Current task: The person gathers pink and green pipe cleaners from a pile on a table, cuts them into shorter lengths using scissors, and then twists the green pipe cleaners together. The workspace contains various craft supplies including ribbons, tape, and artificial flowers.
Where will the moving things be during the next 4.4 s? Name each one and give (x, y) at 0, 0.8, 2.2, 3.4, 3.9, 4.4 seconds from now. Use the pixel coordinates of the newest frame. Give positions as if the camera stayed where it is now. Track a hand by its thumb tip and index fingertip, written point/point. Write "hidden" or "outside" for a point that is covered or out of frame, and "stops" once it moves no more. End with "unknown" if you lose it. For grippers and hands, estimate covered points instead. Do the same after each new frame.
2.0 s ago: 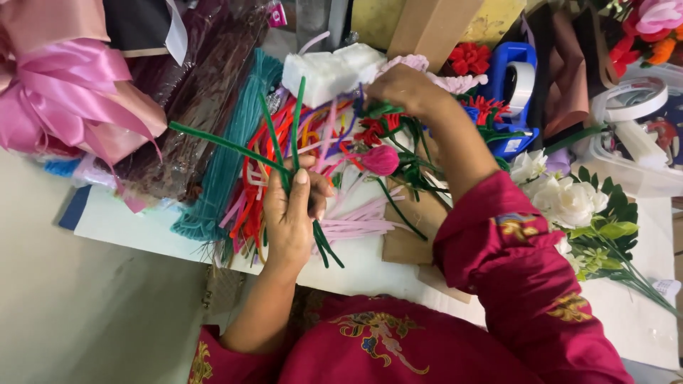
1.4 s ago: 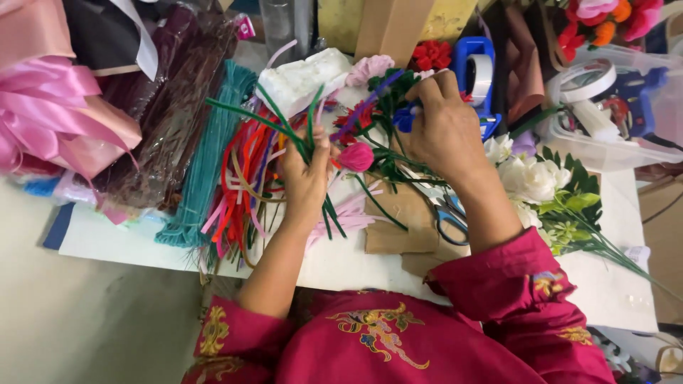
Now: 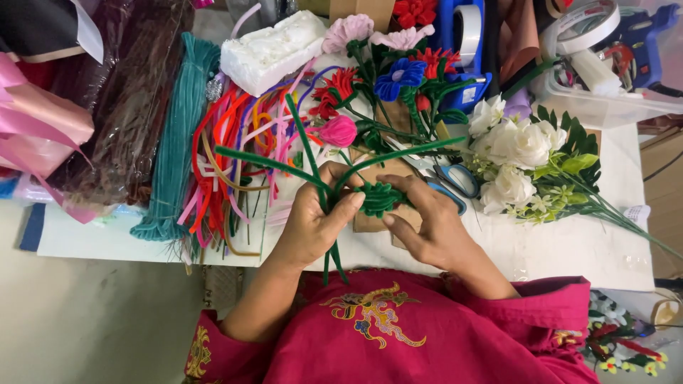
bunch of green pipe cleaners: (324, 190) (337, 190) (374, 211) (347, 200) (258, 180) (250, 185)
coiled green pipe cleaner leaf piece: (379, 198) (376, 197) (385, 206) (365, 200) (351, 112) (332, 104)
left hand: (361, 194)/(360, 185) (362, 180)/(368, 192) (371, 205)/(389, 185) (360, 194)/(364, 185) (268, 177)/(281, 160) (256, 175)/(278, 162)
right hand: (387, 210)/(382, 185) (395, 206)/(395, 228) (394, 212)/(393, 239) (382, 207)/(385, 230) (360, 134)/(353, 142) (344, 125)/(339, 100)

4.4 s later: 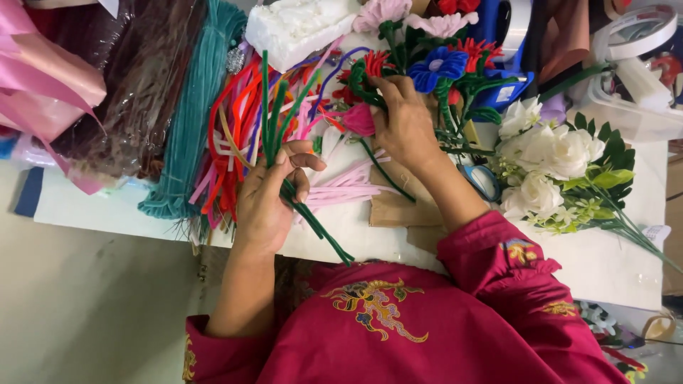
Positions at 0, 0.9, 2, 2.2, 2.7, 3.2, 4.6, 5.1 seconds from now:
bunch of green pipe cleaners: (275, 165) (252, 157) (337, 113) (351, 125) (395, 157) (393, 159) (385, 170) (377, 181)
bunch of light pink pipe cleaners: (344, 187) (341, 182) (385, 171) (394, 173) (432, 187) stops
left hand: (284, 156)/(307, 144) (256, 141)/(279, 125) (341, 86)/(365, 76) (359, 105)/(386, 104) (398, 162)/(406, 183) (405, 155)/(424, 177) (398, 164)/(412, 193) (404, 164)/(410, 201)
right hand: (375, 109)/(373, 81) (344, 178)/(343, 165) (398, 197)/(403, 164) (413, 174)/(405, 146) (435, 130)/(414, 120) (429, 118)/(411, 122) (419, 117)/(405, 125) (409, 131)/(385, 132)

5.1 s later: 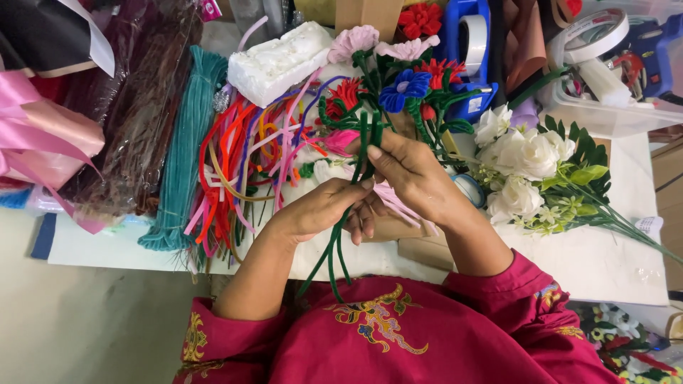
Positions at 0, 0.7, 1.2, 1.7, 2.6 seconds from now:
bunch of green pipe cleaners: (350, 197) (355, 176) (372, 195) (343, 190) (329, 174)
blue-handled scissors: (467, 189) (467, 189) (467, 189) (455, 195) (464, 198)
left hand: (373, 179)/(385, 214) (353, 182)/(370, 185) (366, 209)/(382, 207) (349, 192)/(361, 188) (336, 174)/(346, 166)
right hand: (372, 149)/(353, 153) (392, 121)/(382, 129) (409, 135)/(395, 140) (461, 217)/(458, 198) (485, 227)/(492, 206)

